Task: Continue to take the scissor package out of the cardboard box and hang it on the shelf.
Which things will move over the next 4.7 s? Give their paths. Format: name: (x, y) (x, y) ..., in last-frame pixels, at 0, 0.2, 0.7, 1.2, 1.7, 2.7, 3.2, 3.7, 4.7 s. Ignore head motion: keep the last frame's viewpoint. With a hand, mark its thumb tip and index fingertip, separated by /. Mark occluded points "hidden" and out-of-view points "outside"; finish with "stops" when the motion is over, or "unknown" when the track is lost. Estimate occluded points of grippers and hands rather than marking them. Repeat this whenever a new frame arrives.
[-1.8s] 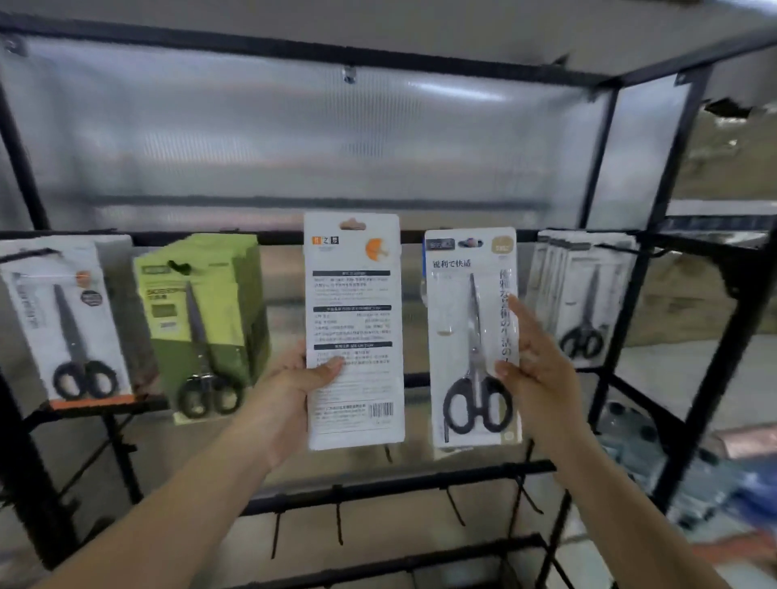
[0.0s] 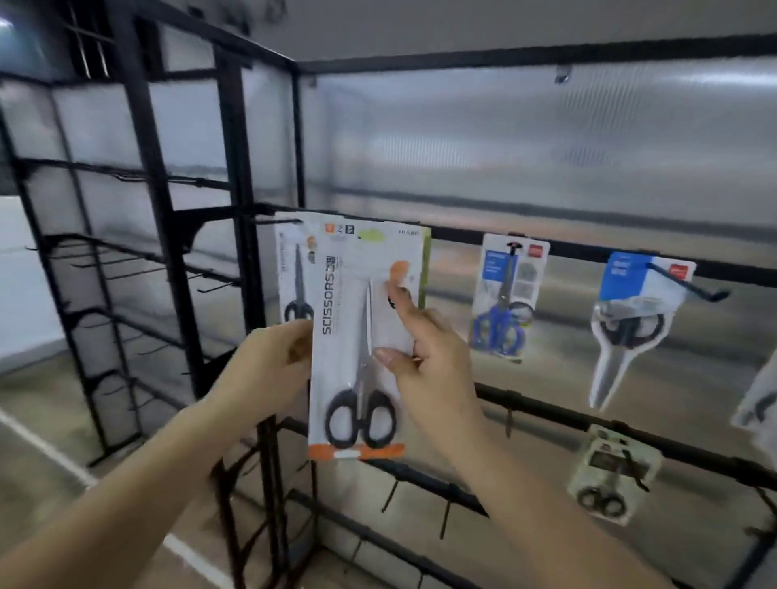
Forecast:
white and orange scissors package: (364, 338) (282, 316) (264, 296) (292, 277) stops
left hand: (327, 351)/(341, 345) (230, 320)/(235, 318) (203, 292)/(215, 281) (255, 306)/(266, 295) (329, 437)/(336, 429) outside outside outside outside
right hand: (375, 348)/(392, 275) (285, 316)/(285, 249) (253, 288)/(262, 236) (274, 302)/(286, 271) (369, 466)/(373, 443) outside outside outside outside

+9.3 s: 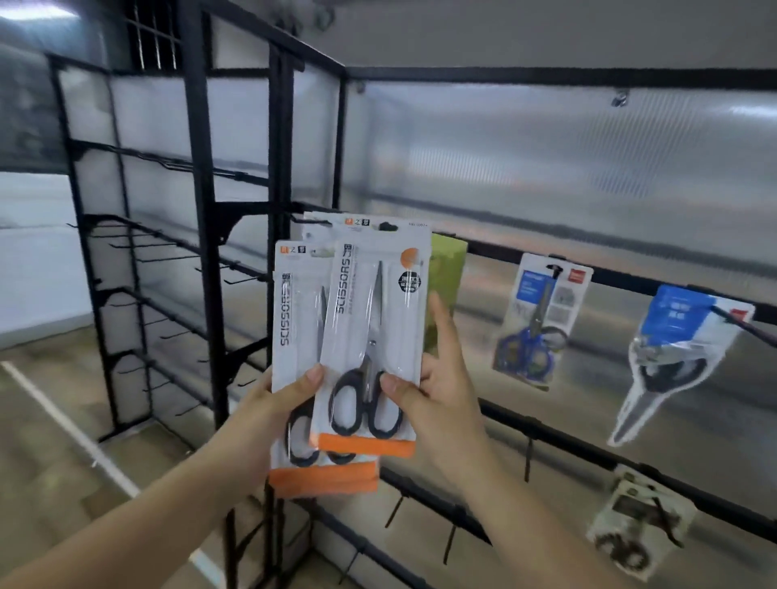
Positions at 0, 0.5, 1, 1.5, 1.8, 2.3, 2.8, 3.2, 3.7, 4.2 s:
white and orange scissors package: (371, 334) (279, 286) (309, 283) (274, 240) hidden hidden hidden hidden hidden hidden
white and orange scissors package: (297, 358) (159, 300) (190, 284) (202, 285) (235, 276) (299, 280) (271, 240) (271, 240) hidden hidden
white and orange scissors package: hidden hidden hidden hidden (196, 302) (191, 292) (216, 286) (288, 316) (275, 291) (313, 282)
stack of white and orange scissors packages: (310, 383) (174, 318) (205, 299) (193, 298) (201, 293) (200, 282) (195, 270) (197, 279) (203, 281) (206, 281)
left hand: (319, 373)/(336, 361) (161, 306)/(184, 309) (195, 289)/(209, 292) (188, 281)/(239, 294) (201, 296)/(228, 294) (186, 286)/(209, 282) (188, 272)/(222, 276) (183, 273)/(200, 270) (188, 277)/(204, 273) (192, 275)/(207, 271)
right hand: (378, 376)/(418, 292) (281, 314)/(305, 256) (299, 305)/(330, 262) (245, 303)/(252, 254) (264, 305)/(277, 259) (310, 295)/(336, 267) (230, 305)/(240, 268) (290, 325)/(310, 281) (287, 320)/(287, 275) (313, 292)/(336, 261)

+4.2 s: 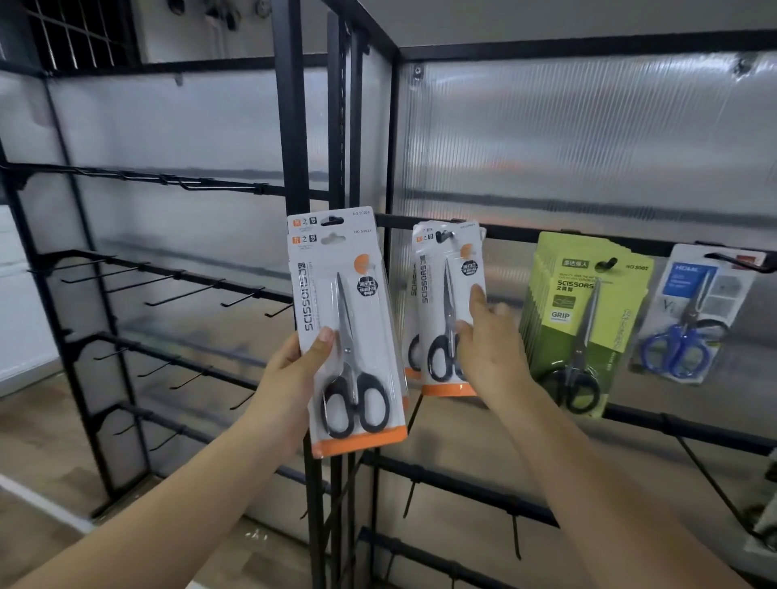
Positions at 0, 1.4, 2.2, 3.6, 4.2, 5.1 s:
white and orange scissors package: (449, 310) (455, 270) hidden hidden hidden hidden
stack of white and orange scissors packages: (347, 334) (374, 316) (437, 319) (434, 332) (434, 345) (439, 337)
left hand: (331, 329)/(343, 319) (344, 333)/(363, 324) (414, 324)/(408, 294) (407, 323)/(406, 293) (410, 323)/(394, 269) (414, 297)/(405, 288)
right hand: (459, 324)/(473, 281) (386, 322)/(425, 238) (447, 320)/(465, 253) (458, 310)/(469, 259) (457, 346)/(474, 287) (462, 315)/(463, 265)

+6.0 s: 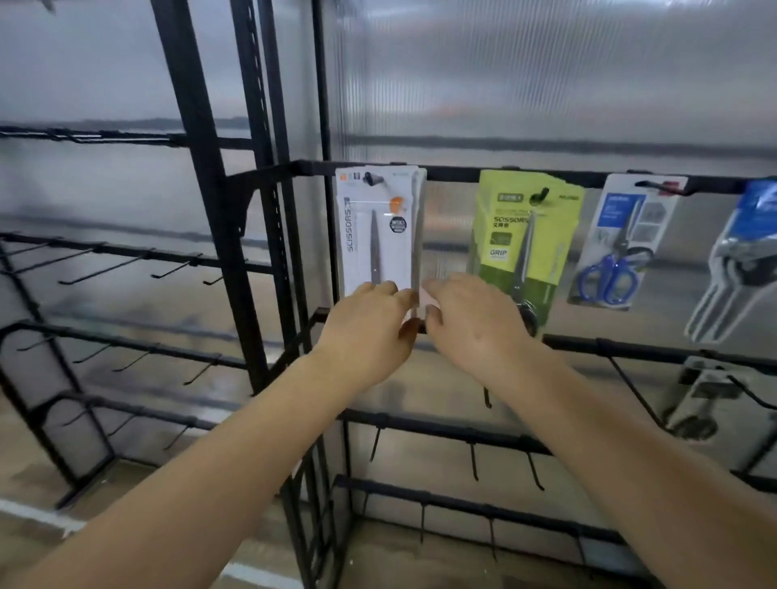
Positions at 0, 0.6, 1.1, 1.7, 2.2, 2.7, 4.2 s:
white and orange scissors package: hidden outside outside outside outside outside (754, 449)
bunch of orange-white and green scissors packages: hidden hidden hidden outside outside outside (767, 444)
left hand: (414, 311)/(418, 288) (501, 543)/(497, 521) outside outside outside outside outside/(680, 462)
right hand: (424, 300)/(419, 286) (613, 563)/(600, 557) outside outside outside outside (687, 472)/(646, 393)

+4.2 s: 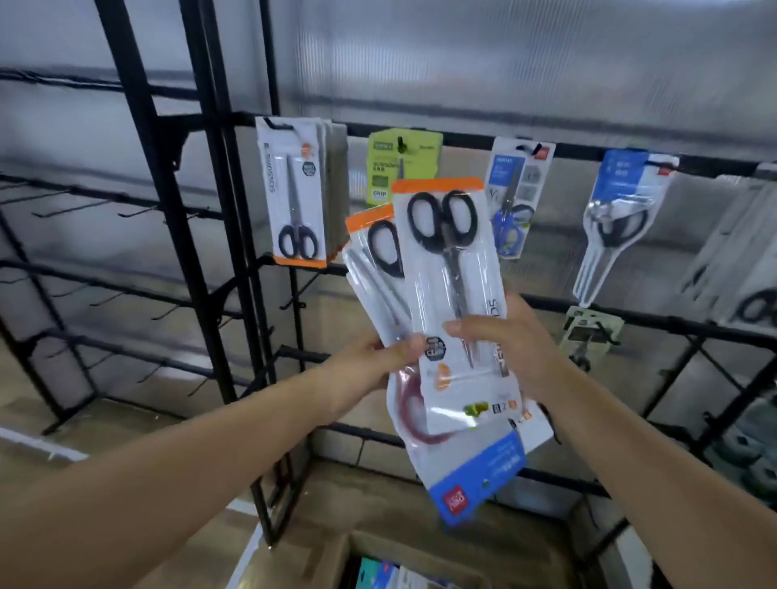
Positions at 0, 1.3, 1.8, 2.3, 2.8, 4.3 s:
white and orange scissors package: (455, 304) (474, 358) (429, 307) (360, 270) (275, 206) (278, 142)
blue-topped pack of red scissors: (435, 431) (360, 403) (336, 406) (251, 415) (80, 305) (274, 227)
bunch of orange-white and green scissors packages: (382, 261) (391, 220) (369, 240) (236, 287) (100, 208) (209, 187)
left hand: (441, 346)/(444, 330) (372, 283)/(396, 296) (349, 315)/(359, 312) (251, 333)/(269, 340) (135, 259)/(154, 264) (260, 222)/(254, 217)
right hand: (441, 334)/(439, 289) (495, 373)/(481, 353) (479, 287)/(520, 232) (382, 273)/(442, 204) (298, 186)/(293, 107) (378, 236)/(379, 238)

